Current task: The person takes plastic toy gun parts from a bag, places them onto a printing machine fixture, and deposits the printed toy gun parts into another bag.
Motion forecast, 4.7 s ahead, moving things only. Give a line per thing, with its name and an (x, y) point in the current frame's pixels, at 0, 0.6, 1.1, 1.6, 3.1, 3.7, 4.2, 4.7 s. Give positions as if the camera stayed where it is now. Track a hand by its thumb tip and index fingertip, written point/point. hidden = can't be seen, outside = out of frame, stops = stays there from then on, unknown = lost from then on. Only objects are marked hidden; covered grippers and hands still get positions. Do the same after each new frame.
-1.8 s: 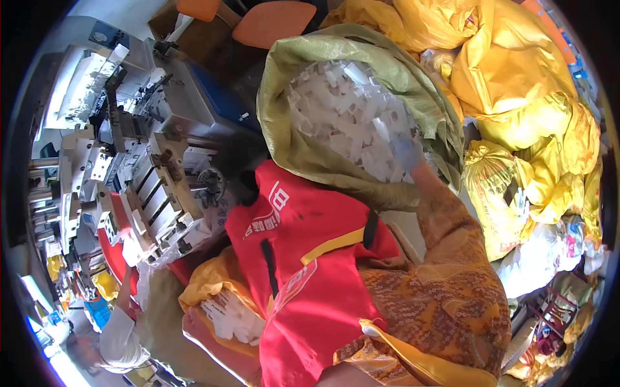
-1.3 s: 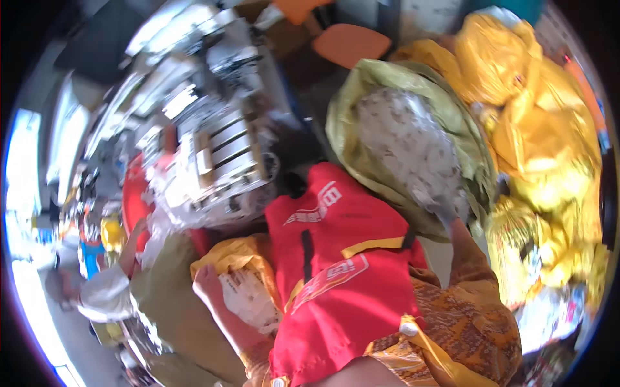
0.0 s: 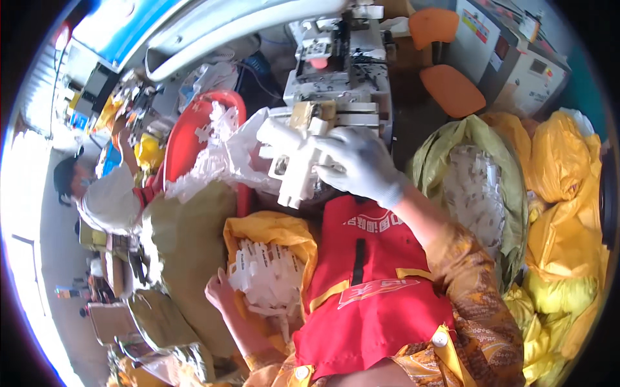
white plastic toy gun part: (295, 158) (196, 204) hidden hidden hidden hidden hidden hidden
white plastic toy gun part: hidden hidden hidden hidden (441, 200) (298, 138) (302, 239) (307, 216)
left hand: (220, 269)/(223, 283) (242, 288)/(242, 298) (221, 265)/(220, 278) (225, 242)/(221, 255) (268, 141)/(264, 134) (253, 203)/(256, 201) (237, 228)/(238, 224) (259, 207)/(260, 201)
right hand: (321, 168)/(317, 143) (214, 204)/(213, 185) (382, 234)/(382, 225) (468, 252)/(471, 245) (449, 227)/(447, 215) (323, 146)/(315, 128) (335, 246)/(320, 228) (336, 223)/(324, 201)

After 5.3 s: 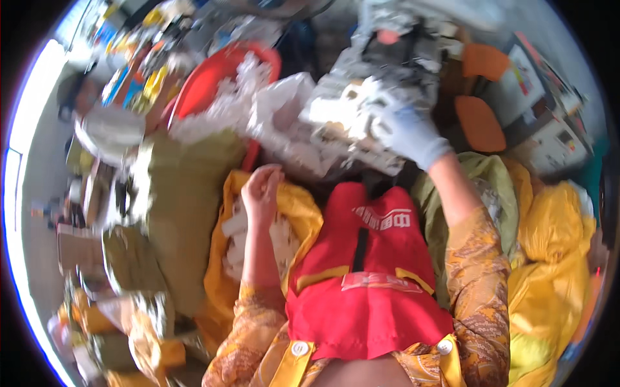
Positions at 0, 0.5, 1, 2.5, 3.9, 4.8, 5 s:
white plastic toy gun part: (345, 111) (358, 109) stops
open yellow sack of parts: (262, 237) (258, 245) (254, 254) (282, 237) (275, 232) stops
open green woven sack of parts: (472, 208) (472, 208) (472, 208) (472, 208) (479, 230) (484, 236) (484, 236)
left hand: (271, 176)/(273, 171) (214, 256)/(206, 252) (211, 262)/(208, 261) (206, 254)/(196, 251) (326, 208)/(322, 209) (335, 215)/(331, 217) (328, 216)/(324, 218)
right hand: (373, 125)/(367, 109) (287, 204)/(289, 188) (286, 199)/(283, 204) (341, 188)/(347, 183) (507, 238)/(503, 241) (440, 229)/(448, 226) (430, 248)/(434, 245)

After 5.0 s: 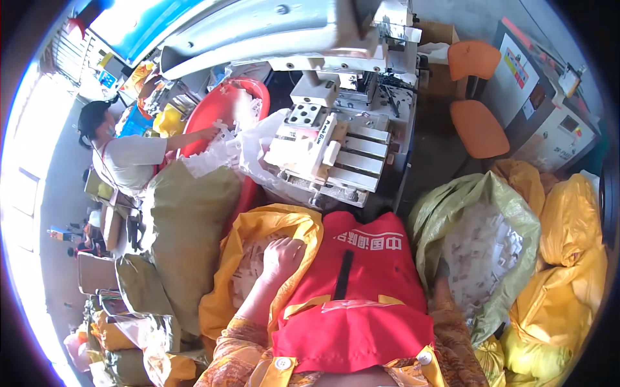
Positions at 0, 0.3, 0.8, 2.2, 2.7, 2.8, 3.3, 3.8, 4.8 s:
white plastic toy gun part: (308, 149) (308, 149) (308, 149) (308, 149) (227, 178) (221, 213) (243, 284) hidden hidden
white plastic toy gun part: hidden (476, 246) (411, 252) (404, 176) (315, 155) (305, 146) (272, 252) (289, 205) (306, 145)
left hand: (304, 246)/(300, 248) (329, 244)/(328, 244) (407, 238)/(426, 245) (269, 189)/(261, 174) (205, 182)/(213, 183) (197, 216)/(205, 218) (219, 275)/(219, 275) (251, 220)/(251, 217) (269, 225)/(268, 223)
right hand: (434, 263)/(439, 260) (490, 253)/(494, 252) (401, 288)/(402, 284) (424, 214)/(426, 187) (343, 174)/(340, 149) (332, 165)/(327, 143) (304, 263)/(292, 245) (318, 222)/(312, 199) (473, 249)/(485, 248)

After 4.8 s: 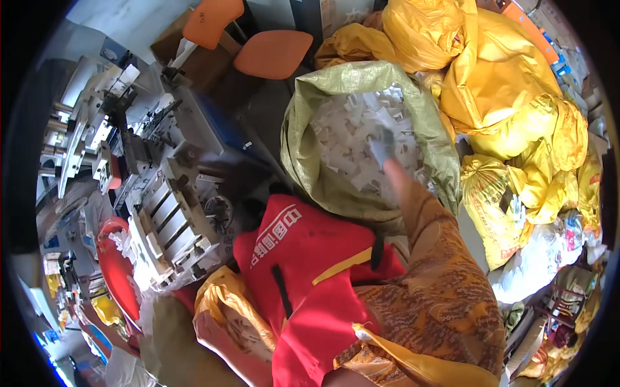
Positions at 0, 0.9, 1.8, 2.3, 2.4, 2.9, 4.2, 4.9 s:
white plastic toy gun part: (143, 259) (143, 259) (143, 259) (145, 256) (147, 249) (201, 335) hidden hidden
white plastic toy gun part: hidden hidden (359, 169) (331, 151) (293, 147) (152, 249) (144, 254) (144, 254)
left hand: (206, 315)/(206, 313) (220, 302)/(221, 300) (234, 295)/(233, 295) (145, 265)/(141, 263) (134, 250)/(138, 253) (186, 343)/(197, 344) (222, 301)/(225, 301) (318, 193)/(317, 184)
right hand: (366, 139)/(375, 126) (388, 159)/(382, 142) (379, 166)/(375, 162) (355, 167)/(351, 156) (327, 163)/(316, 150) (167, 240)/(151, 239) (313, 160)/(320, 143) (362, 181)/(362, 177)

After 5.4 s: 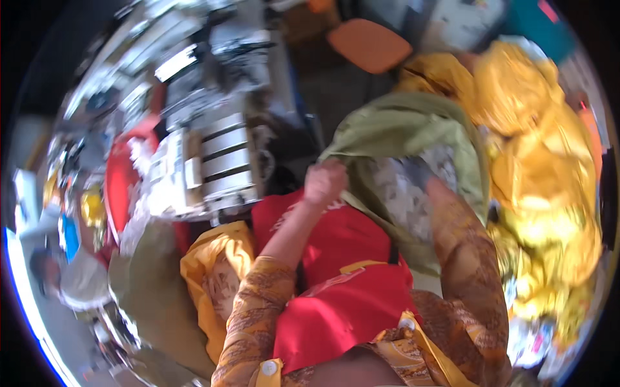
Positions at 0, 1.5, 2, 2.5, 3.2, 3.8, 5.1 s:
white plastic toy gun part: (170, 176) (170, 176) (170, 176) (170, 176) (177, 173) (207, 297) hidden
white plastic toy gun part: hidden hidden hidden (429, 163) (358, 159) (195, 164) (194, 163)
left hand: (343, 179)/(341, 174) (180, 286)/(185, 286) (199, 263)/(203, 266) (205, 255)/(205, 255) (156, 168)/(159, 178) (191, 303)/(198, 310) (213, 265)/(214, 267)
right hand: (404, 168)/(395, 154) (286, 225)/(275, 215) (402, 172)/(398, 162) (441, 167)/(442, 159) (380, 192)/(366, 180) (202, 174)/(189, 169) (415, 200)/(415, 192)

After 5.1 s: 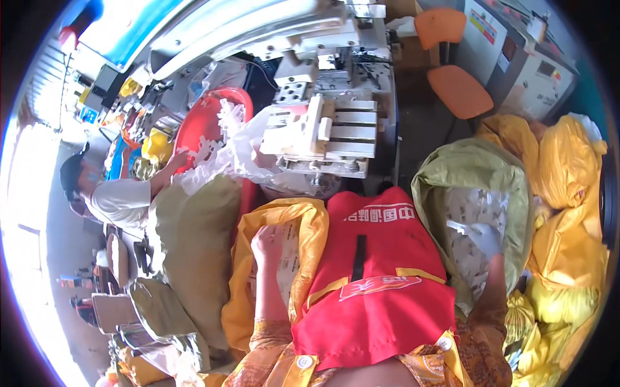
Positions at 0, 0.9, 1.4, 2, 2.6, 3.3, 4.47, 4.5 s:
white plastic toy gun part: (300, 132) (314, 128) (252, 196) hidden hidden hidden hidden hidden
white plastic toy gun part: (462, 228) (428, 151) (302, 132) (291, 128) (291, 128) (291, 128) (305, 121) (301, 122)
white plastic toy gun part: hidden hidden hidden hidden hidden (415, 228) (421, 136) (402, 134)
left hand: (279, 227)/(278, 230) (276, 135)/(275, 130) (219, 195)/(228, 206) (255, 229)/(252, 236) (266, 226)/(262, 228) (287, 225)/(287, 224) (274, 114)/(274, 126) (270, 114)/(270, 128)
right hand: (470, 232)/(471, 227) (449, 189)/(437, 164) (325, 138)/(315, 124) (431, 202)/(433, 194) (471, 214)/(480, 213) (420, 234)/(416, 214) (434, 174)/(428, 151) (422, 164)/(415, 138)

